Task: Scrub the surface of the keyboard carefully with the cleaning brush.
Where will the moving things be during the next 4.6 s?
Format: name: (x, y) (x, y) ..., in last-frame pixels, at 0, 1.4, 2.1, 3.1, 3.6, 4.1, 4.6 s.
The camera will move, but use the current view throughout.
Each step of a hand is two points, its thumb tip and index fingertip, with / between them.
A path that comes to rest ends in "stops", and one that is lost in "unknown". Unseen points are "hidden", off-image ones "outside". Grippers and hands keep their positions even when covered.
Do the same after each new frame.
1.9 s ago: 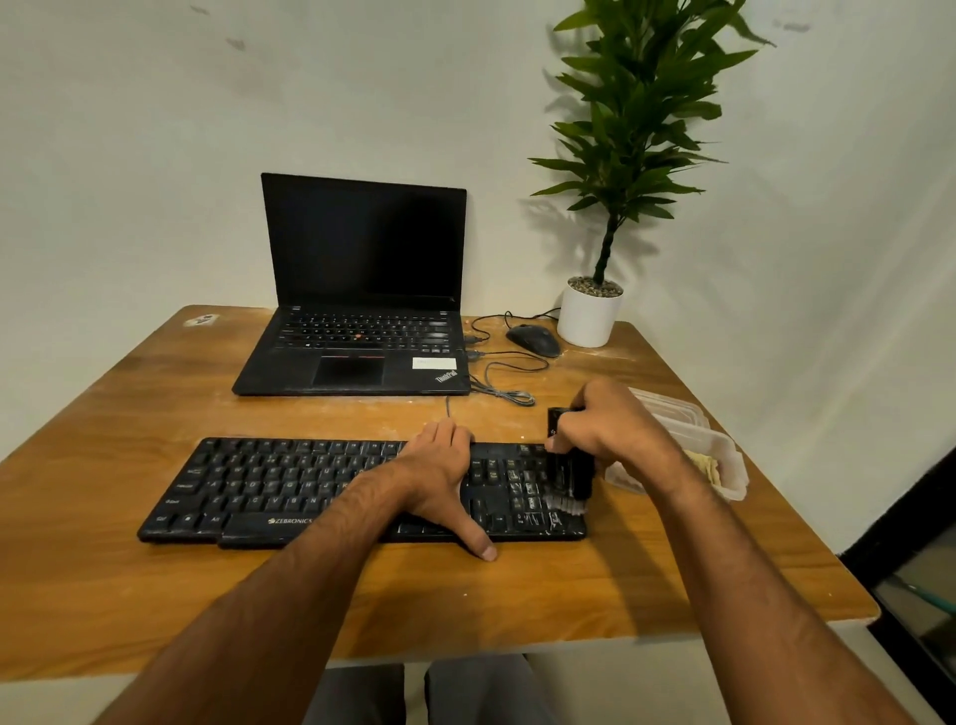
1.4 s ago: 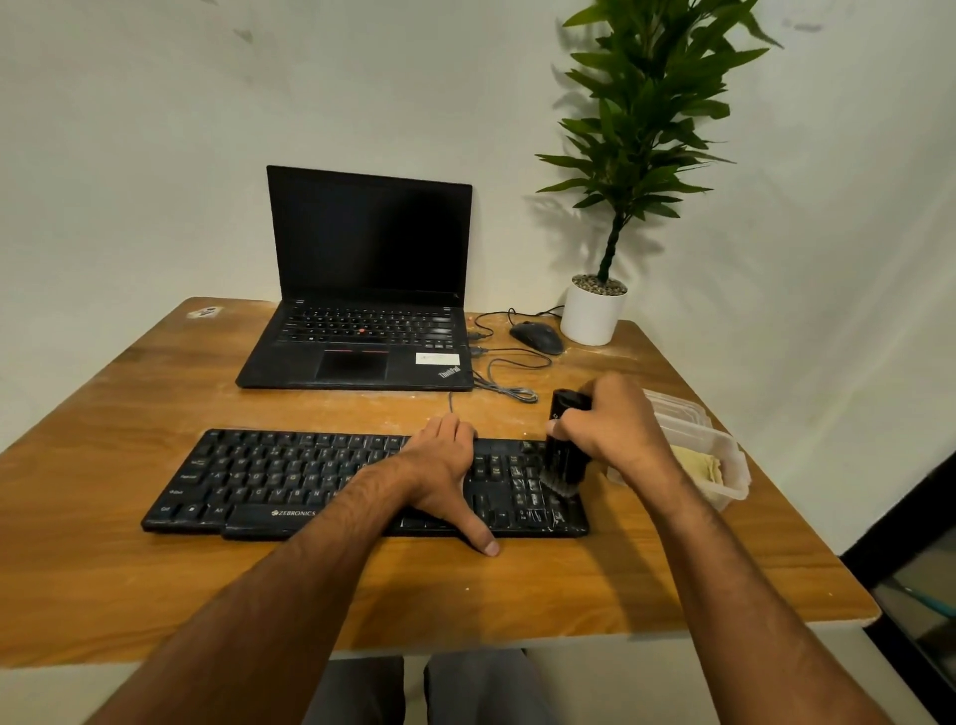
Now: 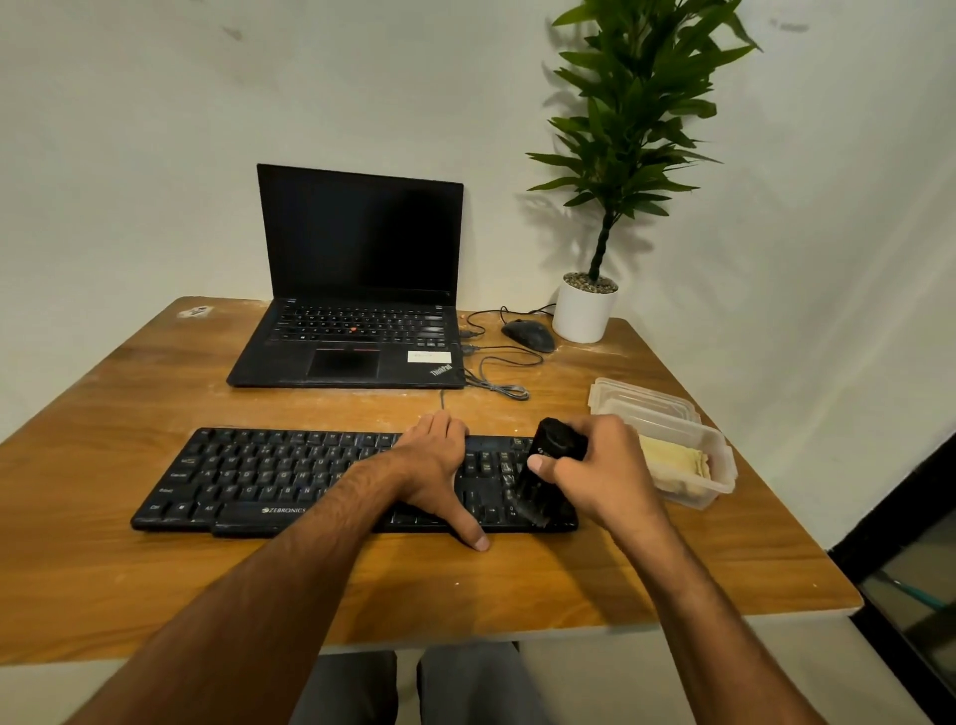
black cleaning brush: (547, 469) (560, 476) (586, 468) (544, 428) (533, 417) (515, 418) (520, 434)
right hand: (531, 455)/(544, 437) (541, 479)/(545, 448) (566, 466)/(573, 438) (531, 414)/(549, 401) (518, 407)/(535, 390) (498, 416)/(515, 399) (503, 432)/(518, 406)

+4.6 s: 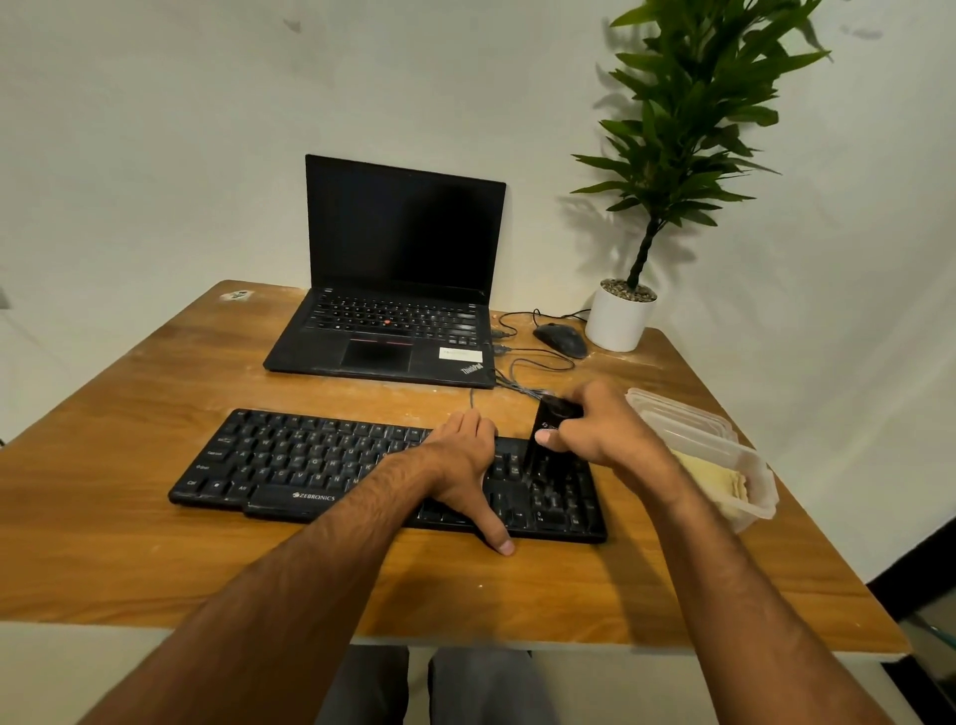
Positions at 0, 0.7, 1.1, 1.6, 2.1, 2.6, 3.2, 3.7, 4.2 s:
black cleaning brush: (551, 439) (540, 454) (539, 445) (543, 437) (562, 437) (578, 444) (536, 422) (533, 435) (536, 442)
right hand: (535, 435)/(551, 410) (522, 457)/(525, 420) (522, 445)/(529, 410) (526, 443)/(534, 412) (546, 438)/(557, 411) (564, 428)/(574, 414) (535, 397)/(548, 405) (526, 411)/(549, 415) (522, 425)/(549, 419)

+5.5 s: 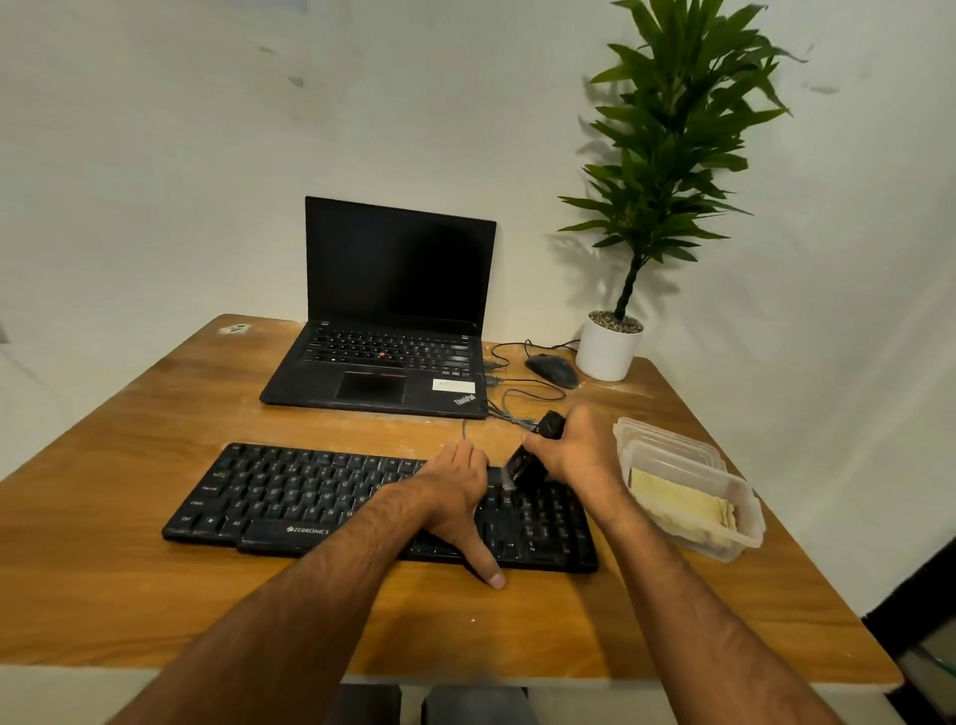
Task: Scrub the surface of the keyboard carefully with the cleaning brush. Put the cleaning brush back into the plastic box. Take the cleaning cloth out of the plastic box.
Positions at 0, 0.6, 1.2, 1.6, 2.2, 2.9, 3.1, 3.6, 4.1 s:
black cleaning brush: (533, 451) (563, 450) (601, 465) (631, 491) (673, 530) (675, 573) (672, 570) stops
left hand: (498, 577)/(484, 478) (496, 576)/(487, 474) (565, 547)/(538, 437) (629, 521)/(614, 453) (665, 556)/(660, 491) (667, 590)/(674, 538) (668, 587)/(673, 532) (679, 492)/(676, 463) (661, 482)/(671, 461)
right hand: (526, 436)/(548, 440) (547, 436)/(569, 425) (611, 449)/(613, 446) (618, 491)/(644, 470) (676, 527)/(693, 508) (678, 604)/(704, 556) (675, 597)/(701, 552) (729, 495)/(745, 480) (706, 485)/(704, 497)

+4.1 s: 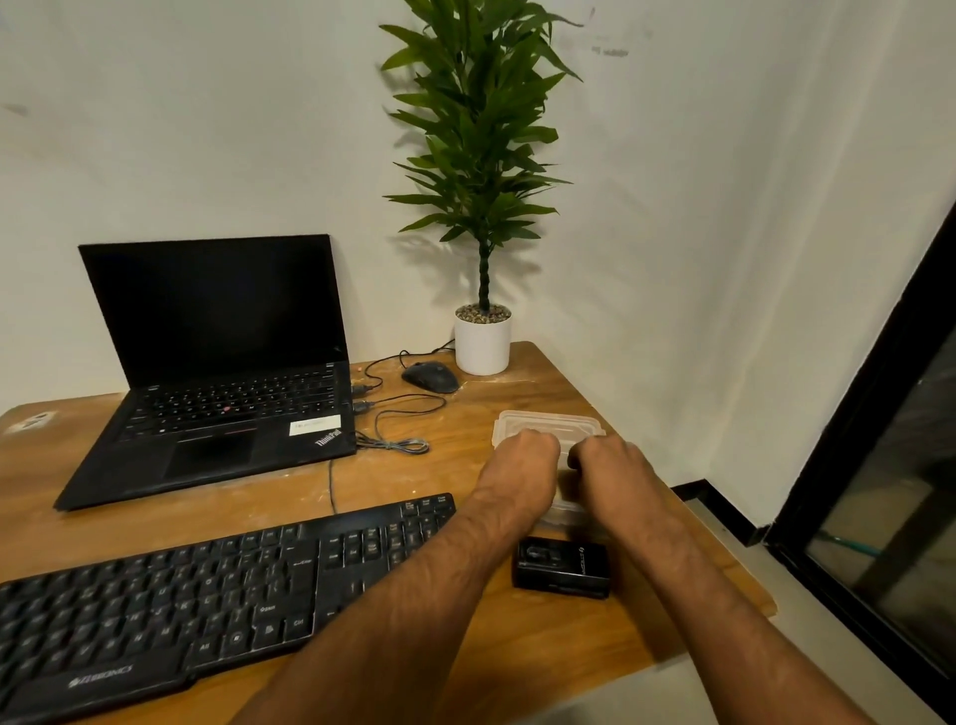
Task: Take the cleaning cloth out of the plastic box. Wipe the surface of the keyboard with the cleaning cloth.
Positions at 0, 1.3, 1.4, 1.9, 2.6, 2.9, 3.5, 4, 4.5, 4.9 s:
yellow cleaning cloth: hidden (562, 461) (560, 455) (407, 460) (75, 508) outside outside outside (5, 621) outside
left hand: (538, 474)/(546, 448) (556, 473)/(553, 428) (556, 460)/(547, 435) (404, 445)/(401, 400) outside outside outside outside outside outside
right hand: (578, 466)/(578, 479) (578, 468)/(568, 439) (576, 456)/(567, 425) (385, 448)/(395, 438) (107, 504)/(94, 473) outside outside (37, 619)/(11, 615) (42, 622)/(9, 622) outside

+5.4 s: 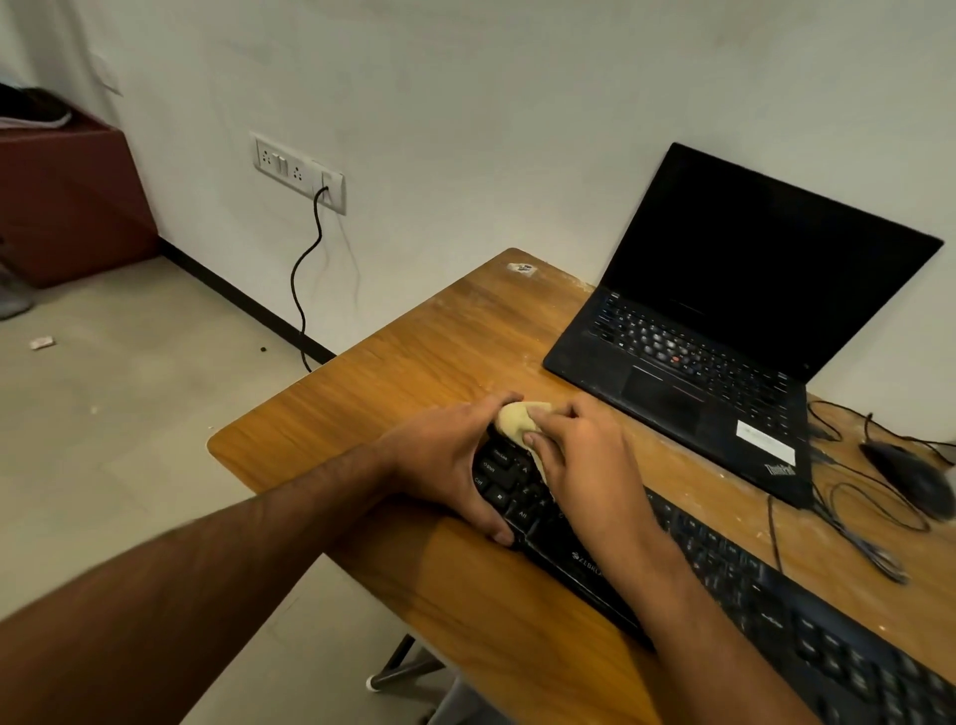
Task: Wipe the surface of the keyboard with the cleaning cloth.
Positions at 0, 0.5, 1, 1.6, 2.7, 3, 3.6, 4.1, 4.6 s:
yellow cleaning cloth: (521, 423) (531, 468) (517, 460) (514, 429) (512, 482) (498, 472) (502, 469) (546, 491) (576, 500)
left hand: (504, 530)/(534, 397) (503, 534)/(526, 393) (503, 534)/(526, 389) (508, 536)/(528, 393) (508, 536)/(525, 391) (509, 536)/(525, 390) (509, 537)/(525, 390) (528, 541)/(531, 390) (519, 544)/(534, 394)
right hand: (528, 429)/(527, 404) (528, 479)/(521, 449) (521, 473)/(507, 443) (525, 452)/(508, 423) (519, 511)/(508, 468) (498, 495)/(485, 452) (502, 502)/(488, 460) (570, 510)/(544, 471) (597, 530)/(569, 487)

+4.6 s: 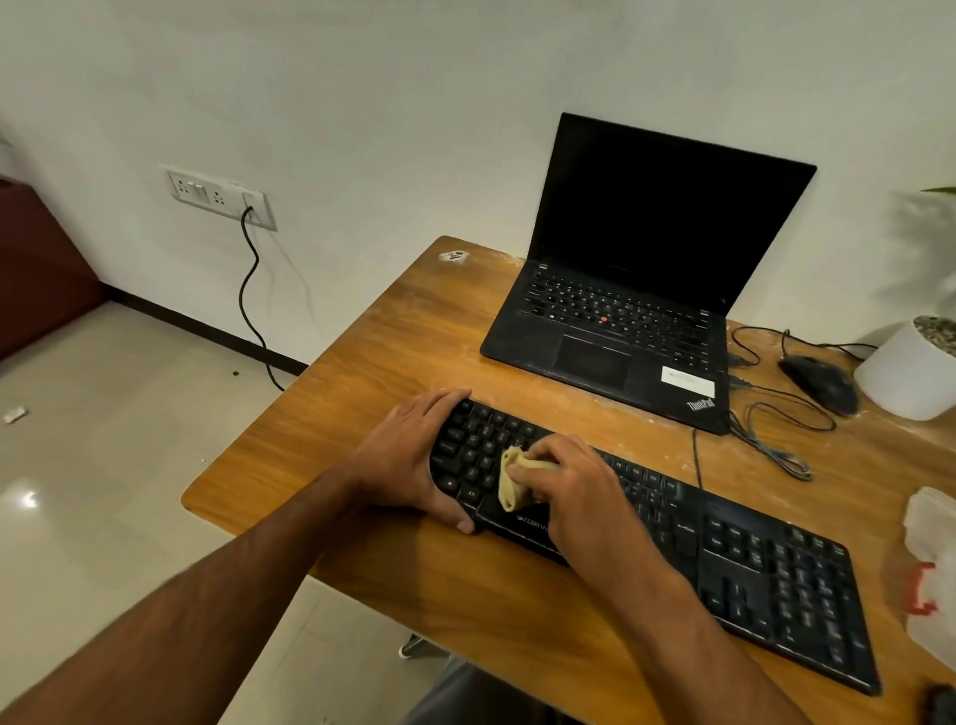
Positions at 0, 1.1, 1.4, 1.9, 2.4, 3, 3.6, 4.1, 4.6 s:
yellow cleaning cloth: (515, 477) (482, 432) (529, 447) (512, 440) (482, 416) (487, 409) (484, 426) (547, 454) (536, 461)
right hand: (537, 498)/(507, 467) (503, 446)/(478, 427) (547, 463)/(528, 437) (532, 457)/(506, 435) (502, 432)/(478, 419) (510, 427)/(483, 410) (503, 443)/(482, 415) (563, 492)/(543, 453) (547, 502)/(525, 469)

